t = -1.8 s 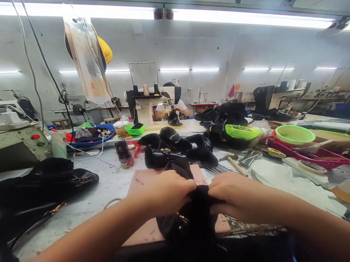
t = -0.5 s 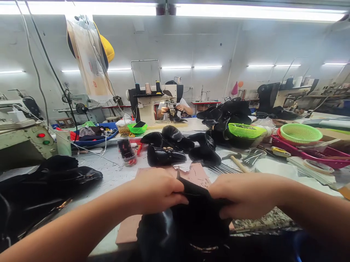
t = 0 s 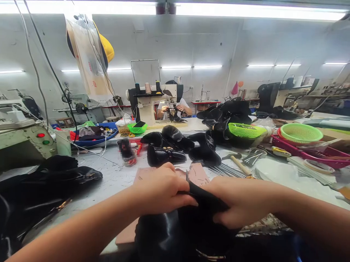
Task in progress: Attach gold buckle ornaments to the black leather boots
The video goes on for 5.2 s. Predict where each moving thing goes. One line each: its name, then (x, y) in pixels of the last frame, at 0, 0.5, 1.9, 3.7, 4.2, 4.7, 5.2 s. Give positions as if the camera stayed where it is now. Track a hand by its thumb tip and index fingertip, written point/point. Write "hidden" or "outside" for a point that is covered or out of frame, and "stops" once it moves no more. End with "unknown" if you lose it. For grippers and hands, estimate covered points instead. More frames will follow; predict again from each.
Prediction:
black leather boot upper with gold buckle: (189, 222) (187, 223) (190, 203) (164, 213) (159, 187) (196, 205) (190, 217)
left hand: (194, 202)/(181, 204) (190, 199)/(180, 201) (186, 174)/(172, 174) (129, 218)/(140, 221) (145, 173)/(148, 173) (147, 203)/(154, 210) outside/(173, 229)
right hand: (220, 223)/(203, 218) (204, 208)/(201, 205) (203, 181)/(208, 184) (201, 174)/(195, 177) unknown

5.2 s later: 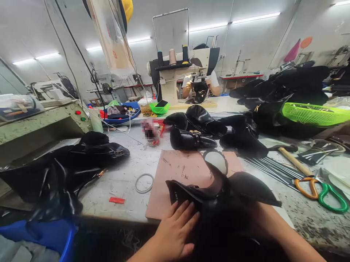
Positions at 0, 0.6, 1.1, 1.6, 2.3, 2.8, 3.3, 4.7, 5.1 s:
black leather boot upper with gold buckle: (221, 207) (209, 190) (210, 192) (204, 189) (201, 189) (202, 189) (204, 191) (198, 189) (197, 187)
left hand: (198, 249)/(200, 215) (193, 213)/(197, 198) (192, 237)/(197, 217) (175, 197)/(181, 192) (176, 200)/(182, 195) (175, 198)/(182, 194) (176, 196)/(184, 195) (172, 192)/(177, 186) (170, 189)/(171, 180)
right hand: (236, 198)/(230, 195) (229, 185)/(223, 180) (237, 194)/(231, 189) (225, 197)/(219, 199) (221, 190)/(215, 190) (221, 200)/(217, 200) (226, 200)/(225, 206) (223, 197)/(222, 197) (227, 197)/(222, 199)

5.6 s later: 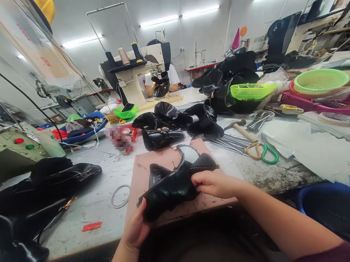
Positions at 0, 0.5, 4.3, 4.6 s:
black leather boot upper with gold buckle: (171, 186) (170, 187) (140, 174) (140, 173)
left hand: (145, 198)/(150, 189) (146, 196)/(148, 188) (152, 178)/(157, 168) (156, 184)/(157, 171)
right hand: (201, 189)/(196, 195) (195, 200)/(200, 197) (157, 180)/(156, 171) (157, 179)/(158, 172)

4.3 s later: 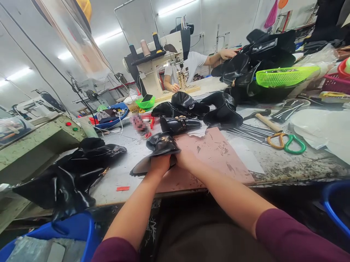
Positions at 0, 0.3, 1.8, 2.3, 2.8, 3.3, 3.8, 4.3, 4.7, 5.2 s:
black leather boot upper with gold buckle: (159, 151) (158, 151) (162, 153) (158, 147) (178, 138) (179, 143) (174, 146) (176, 143) stops
left hand: (169, 155)/(173, 148) (171, 161)/(173, 150) (163, 180)/(169, 178) unknown
right hand: (172, 157)/(172, 151) (172, 157)/(173, 151) (182, 170)/(182, 169) (153, 166)/(141, 171) (197, 138)/(186, 128) (202, 167)/(190, 153) (183, 151)/(177, 146) (191, 155)/(189, 153) (192, 159)/(191, 154) (185, 161)/(176, 157)

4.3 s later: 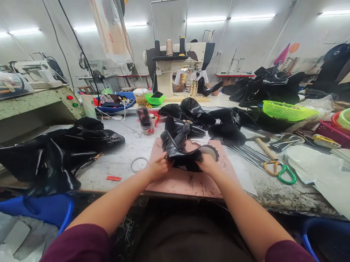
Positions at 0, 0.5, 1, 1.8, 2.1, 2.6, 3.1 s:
black leather boot upper with gold buckle: (179, 146) (178, 145) (178, 144) (184, 149) (183, 149) (177, 156) (177, 155)
left hand: (169, 165)/(175, 162) (176, 174)/(182, 169) (184, 167)/(182, 161) (199, 190)/(194, 173) (188, 175)/(191, 172) (180, 209)/(190, 186) (186, 209)/(190, 180)
right hand: (192, 161)/(190, 159) (192, 165)/(191, 160) (186, 166)/(177, 159) (205, 169)/(204, 167) (205, 163)/(203, 163) (201, 172)/(205, 173) (202, 173)/(208, 172)

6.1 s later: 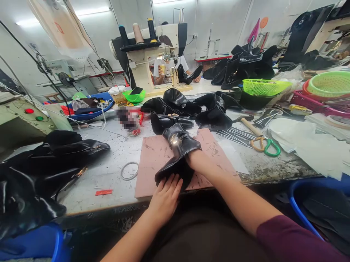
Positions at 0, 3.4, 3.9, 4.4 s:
black leather boot upper with gold buckle: (178, 156) (176, 148) (178, 146) (178, 147)
left hand: (180, 198)/(182, 180) (185, 171)/(189, 167) (177, 164)/(179, 159) (172, 168)/(176, 159)

